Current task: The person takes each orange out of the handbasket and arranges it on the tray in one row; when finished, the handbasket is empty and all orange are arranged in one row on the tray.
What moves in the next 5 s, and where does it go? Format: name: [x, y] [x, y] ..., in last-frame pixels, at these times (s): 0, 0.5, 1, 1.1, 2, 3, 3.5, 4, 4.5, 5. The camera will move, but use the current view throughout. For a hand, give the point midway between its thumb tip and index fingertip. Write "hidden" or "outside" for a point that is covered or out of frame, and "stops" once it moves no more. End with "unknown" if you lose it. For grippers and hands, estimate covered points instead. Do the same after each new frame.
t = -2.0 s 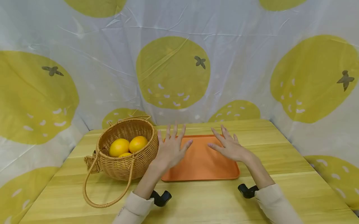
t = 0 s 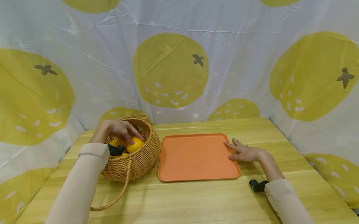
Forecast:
orange: [135, 145] [136, 146] [136, 144] [136, 144] [135, 143] [127, 134] [139, 123] [166, 128] [180, 140] [180, 144]
left hand: [135, 142] [137, 144] [137, 142] [137, 142] [136, 141] [131, 133] [142, 121] [169, 126] [183, 137] [182, 139]

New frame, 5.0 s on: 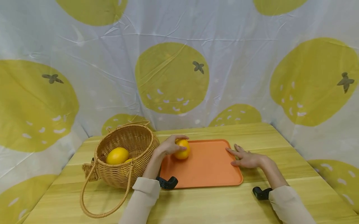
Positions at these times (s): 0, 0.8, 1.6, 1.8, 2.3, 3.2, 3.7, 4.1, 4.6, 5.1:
left hand: [184, 145] [178, 138] [178, 139] [178, 138] [175, 137] [175, 138] [179, 129] [153, 116] [133, 126] [129, 131]

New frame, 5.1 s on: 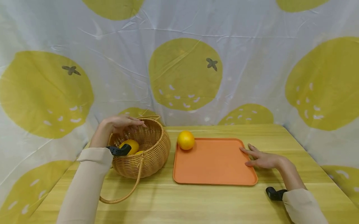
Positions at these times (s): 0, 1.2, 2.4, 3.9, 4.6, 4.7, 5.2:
orange: [129, 148] [132, 149] [139, 148] [146, 123] [188, 113] [196, 117] [211, 132]
left hand: [141, 125] [133, 144] [142, 145] [145, 118] [187, 105] [195, 108] [209, 126]

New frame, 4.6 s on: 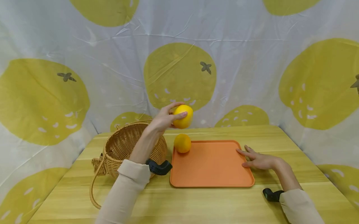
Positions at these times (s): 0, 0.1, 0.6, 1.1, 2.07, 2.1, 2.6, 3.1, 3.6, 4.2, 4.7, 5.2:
orange: [182, 116] [190, 119] [206, 135] [207, 142] [202, 142] [202, 142] [201, 142] [200, 142] [200, 142] stops
left hand: [182, 108] [189, 111] [205, 128] [207, 136] [202, 136] [202, 136] [201, 137] [199, 137] [198, 137] [197, 136] [191, 115] [163, 112]

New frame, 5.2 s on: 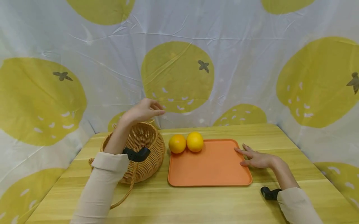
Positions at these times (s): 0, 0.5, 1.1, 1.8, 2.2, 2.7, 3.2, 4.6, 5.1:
orange: [137, 157] [137, 157] [137, 157] [137, 157] [135, 157] [130, 160] stops
left hand: [160, 111] [141, 130] [139, 151] [137, 155] [136, 153] [133, 157] [129, 156] stops

